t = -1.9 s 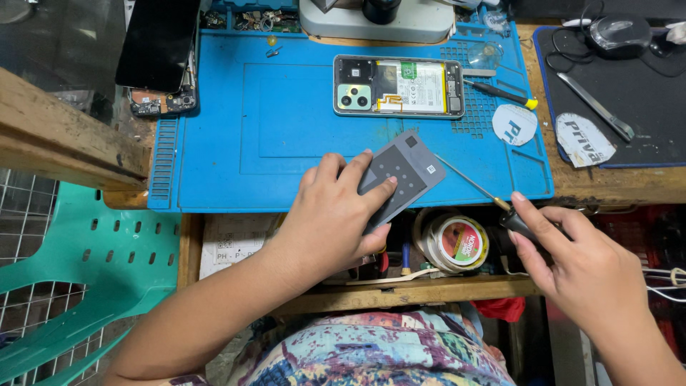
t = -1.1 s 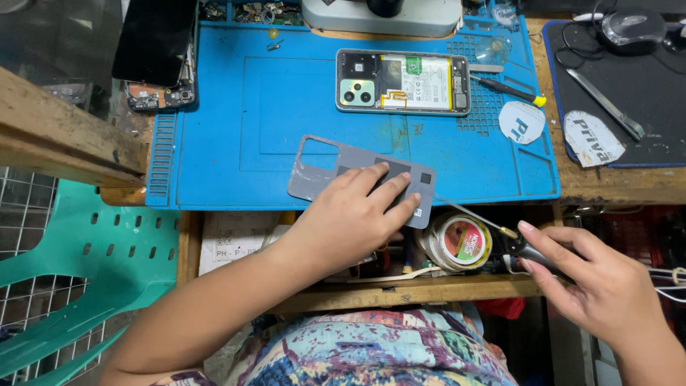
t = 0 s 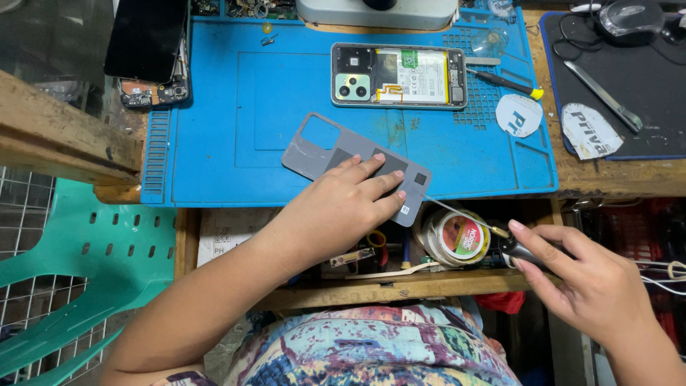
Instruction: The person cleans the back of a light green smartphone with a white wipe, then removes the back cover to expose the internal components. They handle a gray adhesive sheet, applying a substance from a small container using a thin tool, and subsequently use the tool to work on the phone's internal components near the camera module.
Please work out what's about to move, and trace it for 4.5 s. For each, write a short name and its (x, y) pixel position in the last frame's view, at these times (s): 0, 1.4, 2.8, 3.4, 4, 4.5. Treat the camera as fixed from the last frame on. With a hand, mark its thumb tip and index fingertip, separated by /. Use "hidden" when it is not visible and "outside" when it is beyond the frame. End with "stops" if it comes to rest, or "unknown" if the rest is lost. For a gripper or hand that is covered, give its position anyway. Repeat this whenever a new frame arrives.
gray phone back cover: (357, 168) (352, 167) (352, 167) (355, 176) (424, 135) (424, 129)
black rotary tool with thin metal rod: (516, 247) (508, 251) (504, 256) (536, 250) (526, 250) (506, 261)
left hand: (377, 213)/(398, 191) (369, 217)/(385, 203) (374, 245)/(379, 202) (388, 235)/(399, 205) (392, 201)/(397, 188) (382, 213)/(404, 188)
right hand: (521, 263)/(514, 222) (514, 270)/(511, 228) (508, 274)/(507, 233) (536, 267)/(548, 227) (526, 266)/(538, 226) (507, 280)/(509, 239)

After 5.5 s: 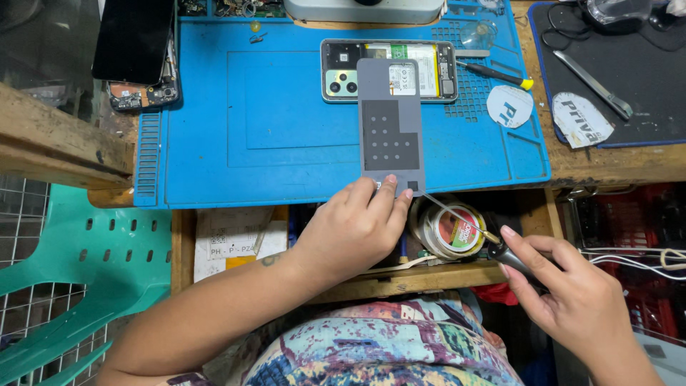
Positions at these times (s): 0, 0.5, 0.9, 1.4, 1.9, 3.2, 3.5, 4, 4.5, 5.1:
gray phone back cover: (390, 129) (391, 128) (392, 129) (392, 129) (387, 134) (365, 191) (365, 190) (366, 189) (366, 189) (358, 174)
black rotary tool with thin metal rod: (503, 252) (505, 252) (501, 253) (532, 243) (534, 236) (505, 243) (506, 240) (510, 235) (512, 231) (516, 237)
left hand: (393, 212)/(401, 188) (392, 213)/(401, 189) (392, 214)/(402, 189) (393, 203)/(412, 172) (410, 169)/(361, 112) (365, 231)/(346, 150) (365, 231)/(347, 149) (365, 230)/(348, 148) (359, 230)/(350, 147) (363, 217)/(363, 131)
right hand: (508, 269)/(506, 228) (508, 270)/(508, 229) (505, 270)/(506, 230) (529, 260)/(545, 221) (532, 251)/(548, 215) (507, 264)/(505, 221) (510, 260)/(506, 216) (513, 256)/(510, 210) (516, 250)/(515, 204) (524, 257)/(517, 215)

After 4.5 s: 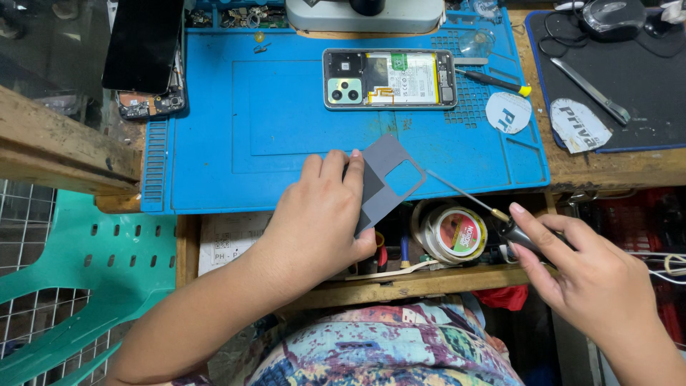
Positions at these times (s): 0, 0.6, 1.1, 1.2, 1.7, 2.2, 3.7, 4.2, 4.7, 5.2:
gray phone back cover: (369, 192) (361, 177) stops
black rotary tool with thin metal rod: (514, 232) (519, 238) (515, 233) (514, 232) (514, 226) (525, 226) (511, 212) stops
left hand: (362, 232)/(353, 151) (366, 220)/(365, 135) (363, 218)/(369, 138) (363, 218)/(369, 138) (363, 217)/(372, 142) stops
right hand: (519, 251)/(517, 205) (527, 258)/(520, 216) (523, 253)/(513, 212) (522, 251)/(513, 210) (521, 245)/(512, 205) (528, 242)/(521, 201) (520, 231)/(509, 193) (517, 224)/(507, 185) stops

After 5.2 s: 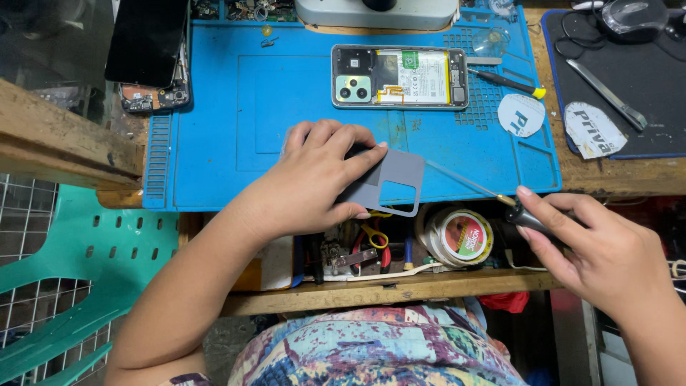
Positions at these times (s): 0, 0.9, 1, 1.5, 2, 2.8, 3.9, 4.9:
gray phone back cover: (364, 177) (365, 177) (365, 177) (365, 180) (387, 198) (389, 201) (388, 203) (384, 207)
black rotary tool with thin metal rod: (521, 214) (512, 225) (510, 229) (511, 218) (488, 220) (482, 207) stops
left hand: (363, 218)/(381, 147) (363, 217)/(382, 146) (363, 217)/(382, 146) (373, 217)/(383, 143) (408, 244)/(370, 165) (406, 245)/(370, 172) (404, 268)/(361, 179) (379, 271)/(356, 199)
right hand: (527, 233)/(522, 190) (521, 245)/(513, 203) (518, 248)/(509, 207) (515, 239)/(513, 194) (493, 242)/(487, 196) (489, 231)/(480, 184) (489, 232)/(482, 185) (483, 232)/(477, 185)

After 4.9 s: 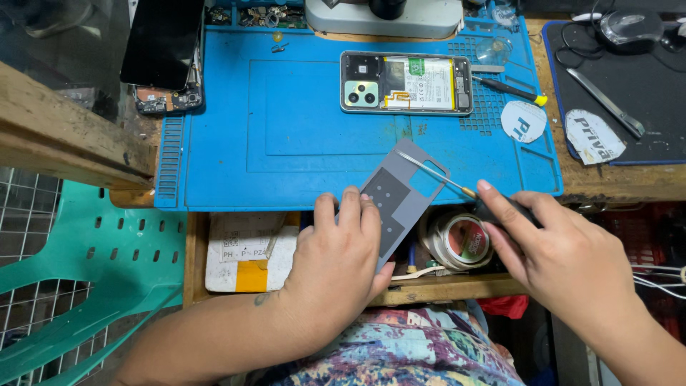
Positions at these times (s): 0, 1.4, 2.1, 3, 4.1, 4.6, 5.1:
gray phone back cover: (391, 206) (392, 203) (266, 88) (280, 118) stops
black rotary tool with thin metal rod: (485, 208) (517, 201) (513, 236) (436, 263) (426, 262) (485, 252) (485, 248)
light green smartphone with exposed internals: (406, 83) (406, 83) (406, 83) (406, 83) (406, 83) (401, 81) (412, 108)
left hand: (386, 270)/(364, 199) (391, 272)/(364, 192) (240, 109)/(223, 88) (409, 185)/(426, 178) (361, 166)/(361, 157) (360, 130)/(359, 27) (383, 158)/(373, 79)
right hand: (488, 233)/(481, 186) (518, 218)/(523, 172) (515, 251)/(523, 209) (459, 274)/(428, 232) (433, 281)/(427, 235) (495, 273)/(491, 224) (488, 265)/(492, 221)

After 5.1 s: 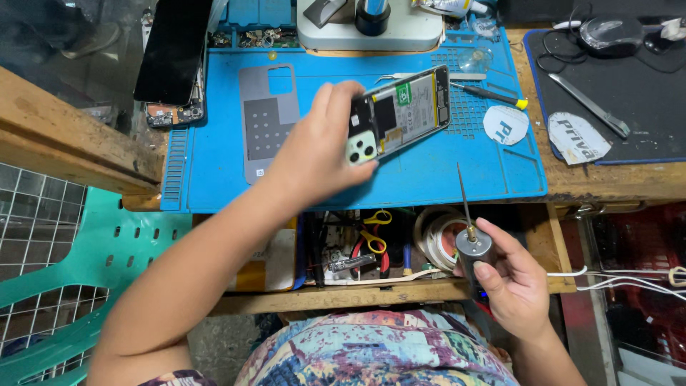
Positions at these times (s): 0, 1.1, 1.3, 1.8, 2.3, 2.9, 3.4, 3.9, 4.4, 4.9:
black rotary tool with thin metal rod: (475, 250) (427, 237) (427, 237) (422, 238) (425, 237) (426, 236) (431, 232) (426, 235) (430, 232) (434, 230)
light green smartphone with exposed internals: (394, 117) (403, 153) stops
left hand: (372, 165)/(358, 93) (380, 204)/(375, 151) stops
right hand: (478, 267)/(481, 224) (429, 252)/(432, 215) (428, 251)/(430, 216) (425, 251)/(425, 216) (427, 250)/(429, 215) (425, 248)/(430, 210) (430, 244)/(435, 208) (425, 249)/(429, 212) (428, 246)/(434, 210) (434, 242)/(439, 207)

